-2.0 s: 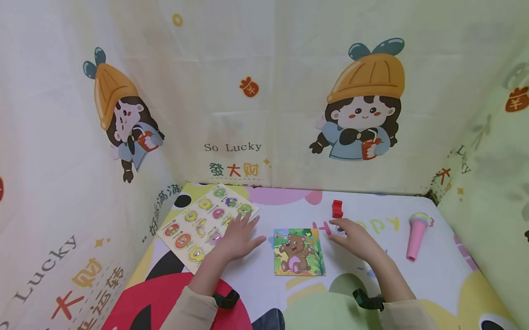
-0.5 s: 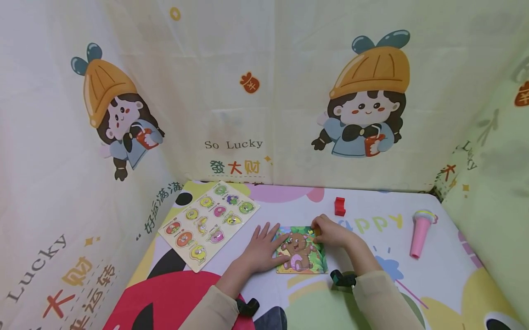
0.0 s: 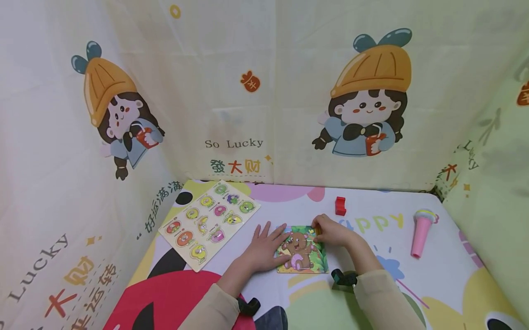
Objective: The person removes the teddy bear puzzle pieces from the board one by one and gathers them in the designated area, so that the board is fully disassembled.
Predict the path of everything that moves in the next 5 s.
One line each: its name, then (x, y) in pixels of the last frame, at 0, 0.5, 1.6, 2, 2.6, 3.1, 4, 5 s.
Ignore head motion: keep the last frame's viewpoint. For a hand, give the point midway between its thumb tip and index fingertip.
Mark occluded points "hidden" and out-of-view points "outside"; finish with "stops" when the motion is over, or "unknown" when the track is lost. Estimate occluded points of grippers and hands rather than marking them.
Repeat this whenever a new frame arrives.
green leafy corner puzzle piece: (312, 234) (312, 234) (312, 233) (311, 232) (311, 233) (313, 231) (355, 230) (367, 231)
right hand: (314, 237) (313, 236) (313, 235) (313, 235) (314, 235) (319, 234) (361, 232) (374, 233)

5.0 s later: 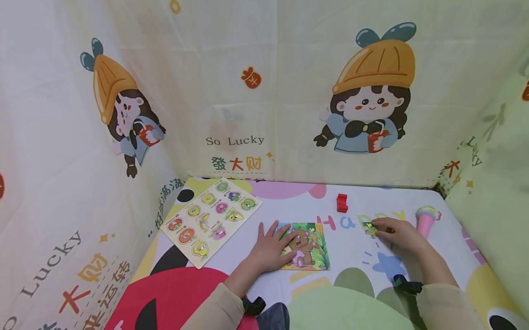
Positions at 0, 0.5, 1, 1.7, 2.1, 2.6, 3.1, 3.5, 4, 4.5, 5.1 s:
right hand: (376, 231) (376, 232) (356, 224) (311, 231) (307, 235) (308, 237) (308, 237) (308, 237) (305, 233) stops

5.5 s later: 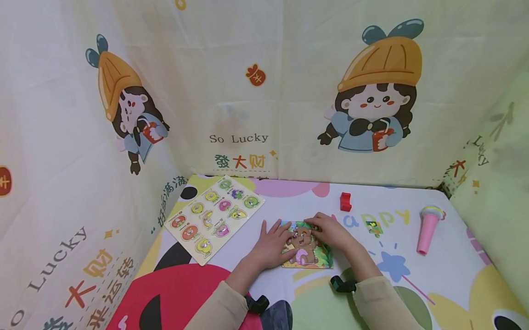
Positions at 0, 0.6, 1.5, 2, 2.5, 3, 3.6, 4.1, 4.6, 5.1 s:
bear head puzzle piece: (304, 229) (307, 228) (344, 223) (354, 225) stops
right hand: (307, 230) (311, 227) (352, 223) (362, 227) (364, 227) (363, 228) (360, 225) (326, 223) (299, 232) (296, 230)

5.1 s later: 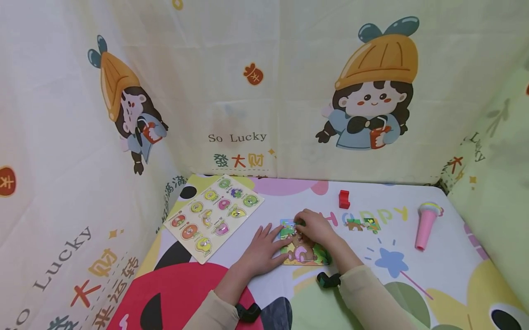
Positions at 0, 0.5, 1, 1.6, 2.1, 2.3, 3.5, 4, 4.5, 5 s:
blue-green corner puzzle piece: (289, 228) (289, 227) (289, 227) (289, 228) (289, 227) (289, 227) (292, 226) (303, 223) (319, 222) (333, 225)
right hand: (295, 227) (295, 227) (295, 227) (293, 227) (294, 226) (294, 226) (295, 224) (307, 221) (324, 221) (339, 223)

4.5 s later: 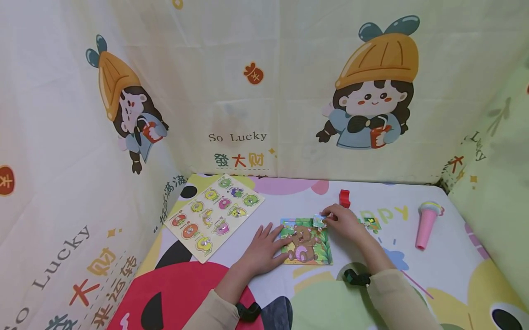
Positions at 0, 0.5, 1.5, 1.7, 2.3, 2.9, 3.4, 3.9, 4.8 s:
blue-green corner puzzle piece: (319, 222) (334, 225) (336, 226) stops
right hand: (324, 220) (339, 223) (341, 223) (340, 222) (335, 225) (317, 242) stops

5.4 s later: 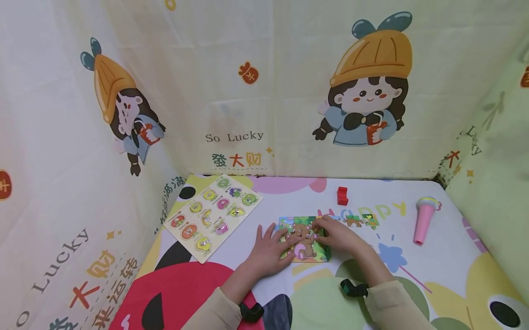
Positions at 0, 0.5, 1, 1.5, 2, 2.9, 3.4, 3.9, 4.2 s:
bear paw puzzle piece: (313, 237) (312, 237) (313, 236) (313, 234) (317, 234) (339, 232) (367, 237) (374, 238) (374, 237)
right hand: (314, 237) (315, 238) (316, 238) (316, 237) (320, 234) (341, 232) (372, 235) (379, 238) (378, 236)

